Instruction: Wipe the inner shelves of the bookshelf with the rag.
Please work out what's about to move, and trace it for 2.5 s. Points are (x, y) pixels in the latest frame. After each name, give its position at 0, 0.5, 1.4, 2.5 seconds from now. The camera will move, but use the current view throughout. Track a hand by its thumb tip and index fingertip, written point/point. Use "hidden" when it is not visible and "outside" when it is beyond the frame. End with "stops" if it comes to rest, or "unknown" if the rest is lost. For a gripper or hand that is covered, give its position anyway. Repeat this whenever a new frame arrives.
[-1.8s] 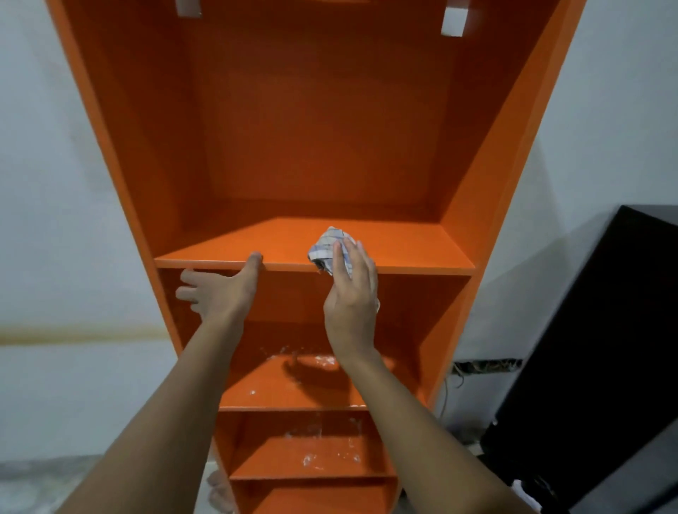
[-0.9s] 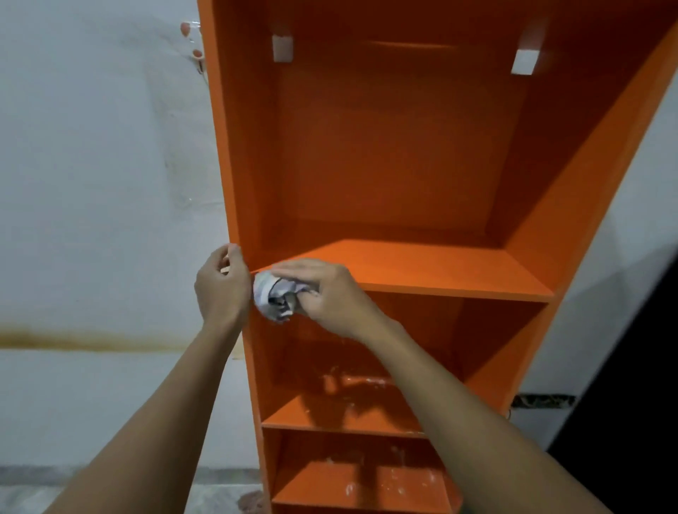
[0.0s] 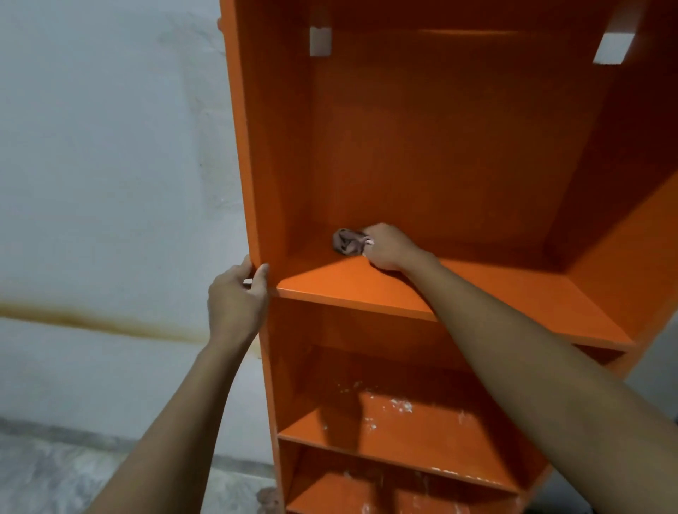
white striped rag: (351, 242) (284, 329) (390, 335) (322, 347)
left hand: (263, 259)/(260, 251) (244, 251)/(255, 292) (246, 286)/(271, 305) (274, 407)/(278, 404)
right hand: (366, 245)/(361, 249) (310, 329)/(277, 298) (425, 351)/(404, 322) (330, 350)/(320, 340)

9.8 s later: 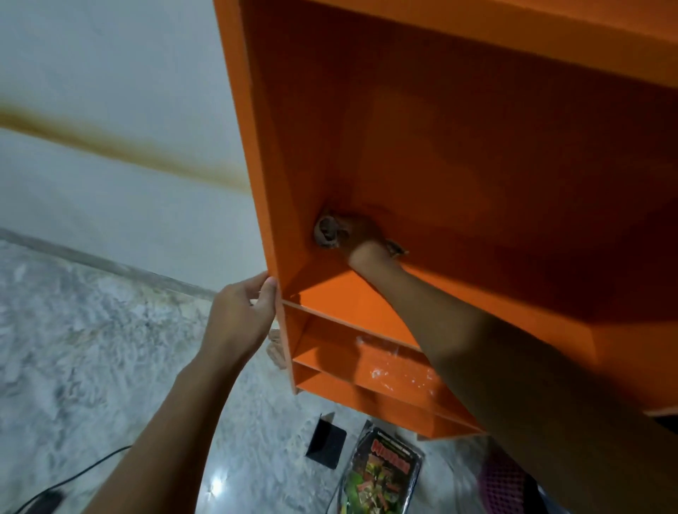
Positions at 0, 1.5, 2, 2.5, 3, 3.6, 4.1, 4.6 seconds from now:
white striped rag: (329, 231) (458, 273) (526, 302) (497, 409) (472, 378) (271, 334) (446, 315) (372, 392)
left hand: (269, 271)/(282, 264) (355, 313)/(344, 325) (357, 313)/(342, 327) (352, 312)/(332, 325) (280, 295)/(282, 281) (252, 294)/(280, 288) (288, 301)/(279, 284) (299, 325)/(280, 304)
right hand: (338, 232)/(332, 218) (457, 274)/(445, 268) (545, 307)/(525, 301) (500, 416)/(495, 390) (472, 393)/(510, 377) (284, 338)/(279, 307) (443, 318)/(441, 320) (390, 392)/(374, 358)

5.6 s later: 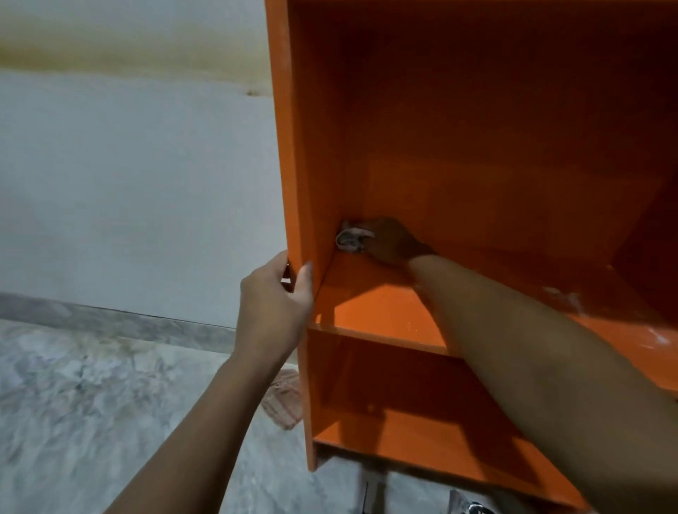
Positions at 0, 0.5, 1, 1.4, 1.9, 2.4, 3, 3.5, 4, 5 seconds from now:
white striped rag: (352, 238) (330, 390) (467, 222) (408, 241) (412, 385) (495, 237) (479, 348) (561, 247) (526, 297) (568, 268)
left hand: (311, 258)/(315, 258) (309, 256)/(312, 266) (340, 322)/(340, 337) (345, 319)/(341, 330) (344, 315)/(347, 335) (346, 319)/(347, 332) (344, 318)/(342, 332) (398, 328)/(389, 341) (389, 326)/(371, 338) (429, 338)/(421, 346)
right hand: (359, 239)/(349, 231) (362, 383)/(314, 364) (477, 212)/(453, 202) (417, 240)/(399, 233) (453, 369)/(393, 360) (507, 227)/(476, 216) (504, 349)/(461, 337) (580, 245)/(552, 226) (547, 300)/(519, 291) (580, 265)/(569, 262)

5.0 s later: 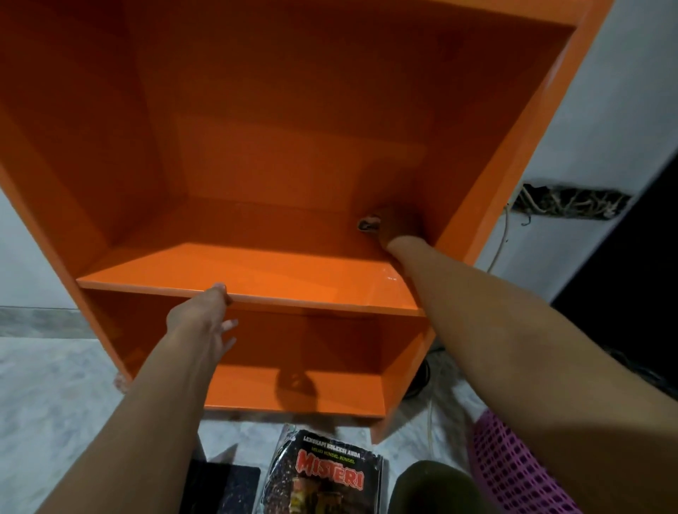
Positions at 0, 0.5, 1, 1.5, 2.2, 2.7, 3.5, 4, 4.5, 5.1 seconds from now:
white striped rag: (370, 224) (363, 355) (381, 278) (383, 243) (336, 217) (203, 204) (134, 267) (159, 227) (198, 200) (210, 257)
left hand: (223, 288)/(225, 299) (225, 287)/(223, 294) (226, 286)/(225, 293) (225, 282)/(215, 301) (93, 250)/(46, 254) (62, 255)/(75, 257) (46, 232)/(63, 238) (53, 237)/(65, 246) (51, 236)/(57, 239) (50, 239)/(60, 246)
right hand: (376, 220)/(373, 219) (395, 363)/(348, 336) (409, 283)/(397, 268) (414, 242)/(399, 217) (337, 214)/(346, 217) (215, 200)/(216, 199) (154, 270)/(110, 254) (158, 231)/(145, 227) (208, 203)/(170, 193) (228, 258)/(190, 254)

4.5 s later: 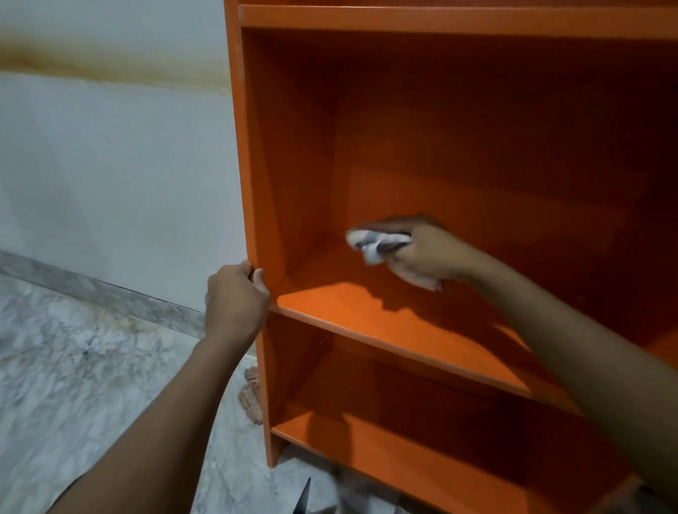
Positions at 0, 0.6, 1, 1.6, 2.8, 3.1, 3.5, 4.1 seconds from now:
white striped rag: (378, 246) (370, 301) (492, 280) (541, 335) (391, 356) (288, 320) (346, 316) (444, 262)
left hand: (259, 261)/(258, 263) (257, 263)/(258, 270) (326, 306)/(303, 322) (344, 318)/(331, 330) (317, 308)/(257, 292) (237, 288)/(256, 287) (258, 294)/(255, 285) (262, 286)/(264, 270)
right hand: (385, 249)/(357, 236) (387, 305)/(353, 294) (492, 296)/(474, 266) (558, 337)/(542, 331) (404, 378)/(407, 326) (294, 336)/(291, 292) (363, 306)/(328, 271) (455, 264)/(455, 260)

